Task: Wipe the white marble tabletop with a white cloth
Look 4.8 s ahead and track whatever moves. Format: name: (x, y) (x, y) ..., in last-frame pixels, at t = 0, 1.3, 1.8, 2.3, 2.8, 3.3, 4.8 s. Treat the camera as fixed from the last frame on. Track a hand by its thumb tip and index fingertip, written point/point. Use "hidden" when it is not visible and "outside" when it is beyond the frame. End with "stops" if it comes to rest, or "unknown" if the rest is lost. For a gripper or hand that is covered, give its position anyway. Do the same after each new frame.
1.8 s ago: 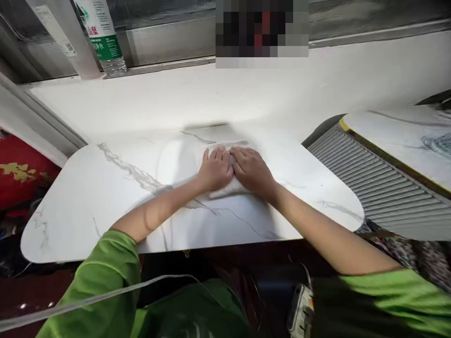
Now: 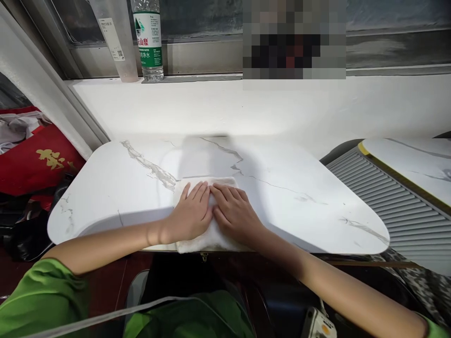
white folded cloth: (209, 214) (177, 219) (165, 164) (164, 160) (145, 222) (148, 164) (109, 171)
left hand: (211, 206)/(212, 189) (176, 213)/(180, 193) (161, 159)/(166, 151) (161, 155)/(165, 147) (140, 218)/(146, 197) (145, 158)/(150, 150) (107, 166)/(115, 156)
right hand: (216, 205)/(208, 189) (179, 214)/(178, 194) (166, 160)/(165, 155) (165, 156)/(164, 149) (144, 219)/(144, 197) (150, 158)/(150, 154) (107, 167)/(113, 157)

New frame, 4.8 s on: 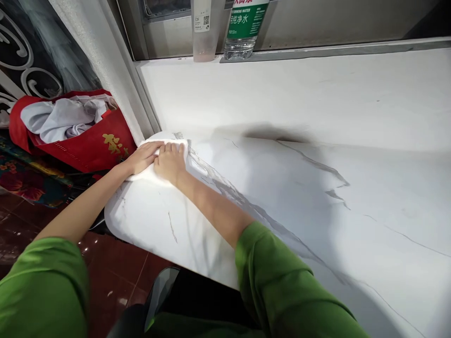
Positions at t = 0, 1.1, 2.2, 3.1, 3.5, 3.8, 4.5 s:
white folded cloth: (158, 161) (180, 219) (236, 210) (265, 154) (281, 207) (305, 254) (305, 161)
left hand: (157, 155)/(165, 145) (178, 214)/(185, 193) (233, 205)/(237, 185) (261, 146)/(267, 139) (281, 199)/(284, 181) (314, 252)/(314, 219) (305, 153)/(306, 140)
right hand: (158, 157)/(164, 146) (184, 216)/(183, 193) (243, 207)/(235, 186) (271, 149)/(262, 144) (290, 202)/(280, 182) (324, 251)/(303, 220) (314, 154)/(300, 144)

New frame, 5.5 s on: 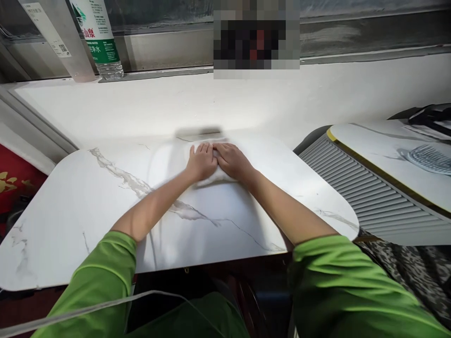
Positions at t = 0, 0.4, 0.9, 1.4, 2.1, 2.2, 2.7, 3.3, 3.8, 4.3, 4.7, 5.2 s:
white folded cloth: (215, 161) (213, 159) (283, 216) (272, 166) (254, 149) (253, 153) (253, 214) (240, 177) (229, 149) (225, 187) (216, 213) (199, 154)
left hand: (213, 156)/(213, 146) (212, 154)/(211, 144) (288, 211)/(276, 187) (275, 161)/(267, 148) (256, 142)/(252, 133) (255, 147)/(250, 137) (259, 210)/(252, 187) (244, 172)/(238, 158) (230, 142)/(228, 134) (225, 183)/(224, 167) (215, 202)/(212, 185) (196, 144)/(199, 139)
right hand: (218, 156)/(209, 152) (217, 153)/(209, 149) (292, 207)/(275, 195) (278, 160)/(265, 153) (260, 143)/(249, 137) (259, 148)/(247, 141) (263, 210)/(249, 192) (246, 172)/(235, 163) (235, 142)/(227, 137) (231, 180)/(224, 168) (217, 207)/(211, 188) (200, 147)/(195, 141)

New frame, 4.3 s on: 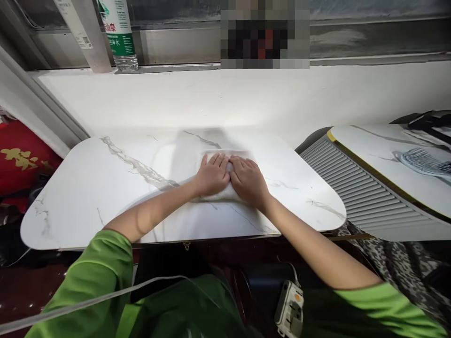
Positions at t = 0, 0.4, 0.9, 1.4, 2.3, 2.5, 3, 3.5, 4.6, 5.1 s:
white folded cloth: (226, 177) (217, 199) (204, 147) (202, 165) (175, 148) (176, 146) (170, 183) (157, 182) (139, 212) (131, 158)
left hand: (227, 172)/(227, 159) (217, 188)/(214, 174) (202, 137)/(204, 132) (200, 159)/(204, 150) (171, 143)/(174, 135) (171, 140)/(174, 133) (166, 177)/(170, 165) (153, 175)/(155, 163) (134, 204)/(137, 186) (126, 151)/(129, 142)
right hand: (233, 171)/(226, 160) (218, 193)/(213, 177) (205, 140)/(201, 135) (204, 160)/(201, 150) (176, 145)/(173, 139) (176, 142)/(174, 137) (170, 180)/(170, 167) (158, 177)/(154, 167) (136, 210)/(135, 189) (129, 153)/(128, 145)

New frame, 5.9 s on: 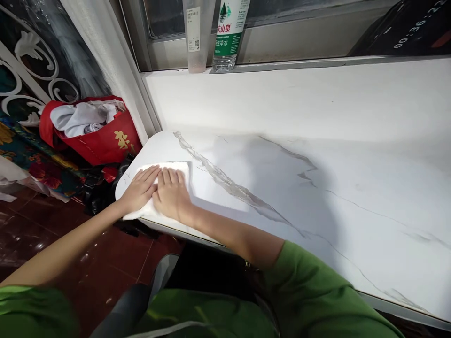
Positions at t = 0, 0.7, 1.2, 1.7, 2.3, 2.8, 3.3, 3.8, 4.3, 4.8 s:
white folded cloth: (158, 191) (170, 147) (174, 153) (183, 199) (208, 144) (222, 200) (236, 172) (245, 151) (259, 207) (264, 191)
left hand: (155, 184)/(161, 171) (170, 140)/(174, 134) (172, 148)/(177, 139) (182, 195)/(186, 179) (206, 139)/(209, 132) (222, 195)/(221, 177) (235, 166)/(239, 154) (242, 145)/(246, 137) (258, 201)/(260, 182) (263, 184)/(265, 169)
right hand: (155, 189)/(160, 171) (170, 142)/(172, 136) (173, 149)/(174, 142) (184, 199)/(182, 181) (210, 142)/(207, 134) (224, 199)/(218, 179) (239, 169)/(234, 157) (248, 148)/(243, 140) (264, 207)/(255, 187) (269, 189)/(259, 174)

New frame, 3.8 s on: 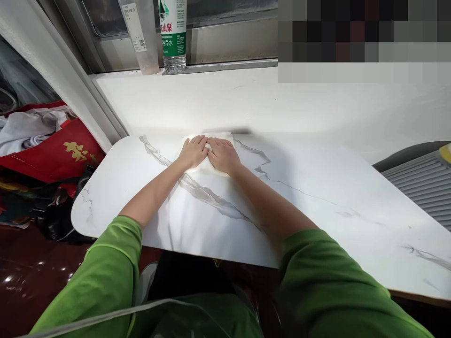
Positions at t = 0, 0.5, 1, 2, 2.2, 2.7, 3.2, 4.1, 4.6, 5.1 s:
white folded cloth: (208, 153) (221, 209) (225, 191) (252, 222) (258, 230) (250, 154) (279, 200) (273, 155) (363, 235) (364, 200)
left hand: (204, 148)/(208, 139) (218, 203)/(220, 183) (223, 185)/(225, 169) (253, 216)/(253, 192) (263, 225)/(260, 198) (248, 147)/(251, 138) (282, 194)/(277, 174) (274, 145)/(275, 138) (376, 232)/(367, 202) (372, 196)/(364, 174)
right hand: (210, 150)/(205, 142) (223, 208)/(216, 189) (228, 189)/(220, 175) (259, 222)/(247, 200) (268, 232)/(252, 207) (253, 150)/(246, 143) (287, 199)/(272, 185) (280, 150)/(271, 141) (375, 230)/(349, 209) (384, 195)/(356, 180)

